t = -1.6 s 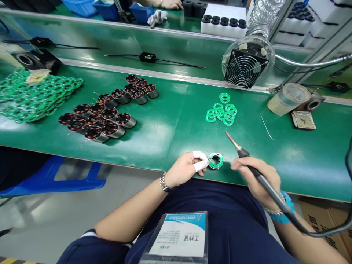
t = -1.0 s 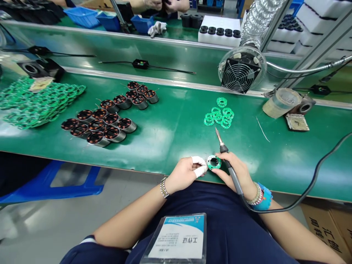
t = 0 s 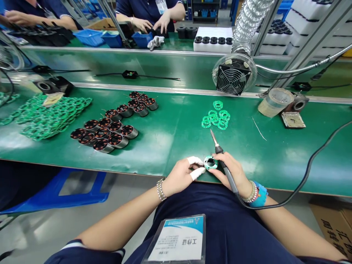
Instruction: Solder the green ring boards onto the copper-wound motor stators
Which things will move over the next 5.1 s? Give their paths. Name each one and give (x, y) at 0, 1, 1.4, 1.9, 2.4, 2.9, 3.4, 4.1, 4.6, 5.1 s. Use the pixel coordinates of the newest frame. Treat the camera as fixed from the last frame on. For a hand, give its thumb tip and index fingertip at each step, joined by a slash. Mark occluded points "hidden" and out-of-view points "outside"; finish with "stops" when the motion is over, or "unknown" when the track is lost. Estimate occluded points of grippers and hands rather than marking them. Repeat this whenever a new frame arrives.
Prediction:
soldering iron: (224, 166) (224, 166) (225, 166) (224, 166) (232, 162) (228, 166) (227, 167) (227, 166) (232, 164) (229, 167)
left hand: (206, 169)/(206, 168) (200, 170)/(207, 164) (211, 160)/(209, 157) (211, 158)/(209, 156) (201, 169)/(206, 160) (202, 168)/(206, 166) (202, 167)/(205, 164) (212, 164)/(207, 165) (207, 162)/(208, 164) (206, 162)/(205, 169)
right hand: (212, 170)/(212, 160) (212, 170)/(212, 159) (212, 170)/(212, 159) (212, 170)/(213, 159) (217, 172)/(218, 153) (214, 172)/(214, 159) (214, 172)/(214, 160) (215, 171)/(214, 161) (218, 171)/(217, 157) (216, 171)/(215, 160)

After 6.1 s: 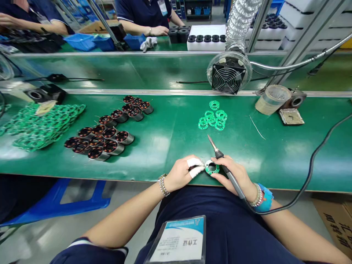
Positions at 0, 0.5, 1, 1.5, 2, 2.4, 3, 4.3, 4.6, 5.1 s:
soldering iron: (227, 169) (226, 170) (269, 132) (252, 117) (232, 115) (234, 125) (244, 123) (227, 162) (238, 165) (255, 170)
motor stator with green ring board: (212, 168) (212, 168) (210, 160) (173, 74) (132, 82) stops
copper-wound motor stator: (146, 108) (146, 108) (146, 108) (146, 108) (146, 108) (146, 108) (182, 140) (197, 169) (197, 167) (201, 161)
green ring board: hidden hidden hidden hidden hidden hidden (231, 129) (218, 163) (219, 159) (218, 157)
left hand: (203, 168)/(204, 170) (199, 179)/(208, 168) (213, 173)/(214, 158) (179, 83)/(171, 76) (224, 113)/(225, 105) (182, 115)/(181, 101) (181, 147)/(184, 144) (202, 177)/(201, 160) (202, 174)/(205, 158) (206, 168)/(207, 154)
right hand: (214, 175)/(214, 164) (214, 174)/(214, 165) (257, 126)/(257, 119) (241, 121)/(244, 114) (224, 120)/(227, 110) (227, 128)/(227, 119) (235, 125)/(236, 115) (214, 165)/(214, 159) (227, 166)/(224, 165) (240, 167)/(237, 163)

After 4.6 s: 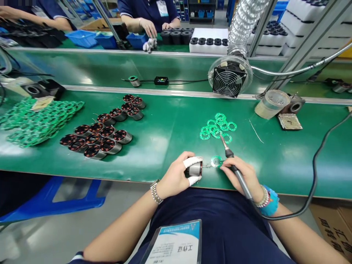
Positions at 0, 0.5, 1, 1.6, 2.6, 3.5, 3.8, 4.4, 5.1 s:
soldering iron: (236, 169) (253, 174) (250, 173) (249, 174) (244, 168) (221, 162) (202, 166) (219, 162) (214, 159)
green ring board: (217, 162) (216, 160) (216, 160) (216, 160) (221, 164) (202, 163) (195, 168) stops
left hand: (199, 177)/(203, 161) (203, 170)/(205, 156) (204, 169)/(205, 156) (203, 169)/(205, 157) (206, 176)/(203, 159) (198, 175)/(193, 162) (195, 176)/(190, 160) (197, 180)/(194, 155) (195, 175)/(196, 160)
right hand: (225, 169)/(222, 168) (238, 171)/(235, 166) (235, 171)/(231, 167) (234, 171)/(231, 168) (231, 168)/(228, 160) (202, 169)/(210, 152) (190, 176)/(189, 162) (203, 169)/(204, 155) (204, 166)/(202, 149)

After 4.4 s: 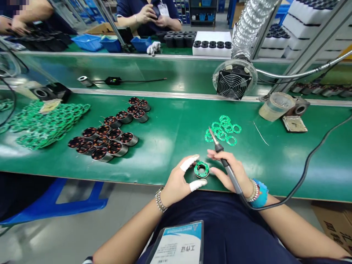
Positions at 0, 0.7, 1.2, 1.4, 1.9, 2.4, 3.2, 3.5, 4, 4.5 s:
soldering iron: (226, 165) (221, 162) (221, 163) (222, 163) (222, 163) (223, 168) (218, 170) (218, 169) (209, 166) (213, 170)
left hand: (204, 183)/(200, 158) (202, 178)/(202, 163) (202, 178)/(202, 164) (203, 179)/(200, 160) (202, 181)/(201, 165) (202, 180)/(200, 165) (195, 173)/(195, 173) (200, 171)/(195, 170) (198, 173)/(194, 171) (196, 173)/(192, 174)
right hand: (210, 172)/(211, 158) (211, 168)/(209, 151) (212, 167)/(210, 153) (212, 168)/(210, 154) (212, 167)/(209, 154) (214, 167)/(210, 160) (205, 178)/(205, 164) (206, 178)/(204, 163) (200, 167)/(195, 158) (202, 176)/(200, 165)

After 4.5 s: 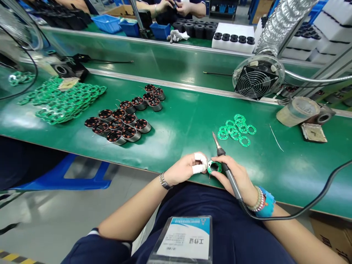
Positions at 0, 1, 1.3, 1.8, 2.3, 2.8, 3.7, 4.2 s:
soldering iron: (227, 169) (256, 186) (255, 186) (229, 169) (234, 171) (234, 170) (260, 193) (261, 193)
left hand: (210, 169)/(205, 169) (207, 168)/(204, 168) (207, 168)/(204, 168) (207, 167)/(205, 168) (213, 175)/(212, 175) (212, 171)/(210, 170) stops
right hand: (215, 173)/(214, 161) (235, 179)/(227, 176) (235, 180)/(227, 177) (217, 174)/(211, 163) (219, 176)/(220, 162) (221, 173)/(220, 162) (239, 185)/(232, 179) (240, 185)/(231, 181)

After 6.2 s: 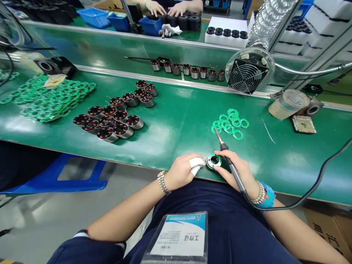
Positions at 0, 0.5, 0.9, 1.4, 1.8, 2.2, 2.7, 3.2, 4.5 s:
soldering iron: (231, 164) (231, 164) (232, 165) (227, 166) (228, 165) (256, 181) (254, 183) (232, 166) (231, 166)
left hand: (203, 166)/(205, 165) (202, 169)/(202, 169) (203, 169)/(207, 168) (212, 169)/(208, 167) (210, 164)/(207, 165) (208, 164)/(206, 165) (208, 163)/(206, 165) (209, 164)/(206, 164) (201, 167)/(204, 164)
right hand: (217, 168)/(217, 154) (217, 167)/(216, 154) (217, 167)/(217, 154) (217, 166)/(212, 160) (217, 164)/(214, 157) (237, 177)/(230, 171) (237, 177)/(229, 175) (215, 170)/(218, 156) (216, 169)/(216, 157)

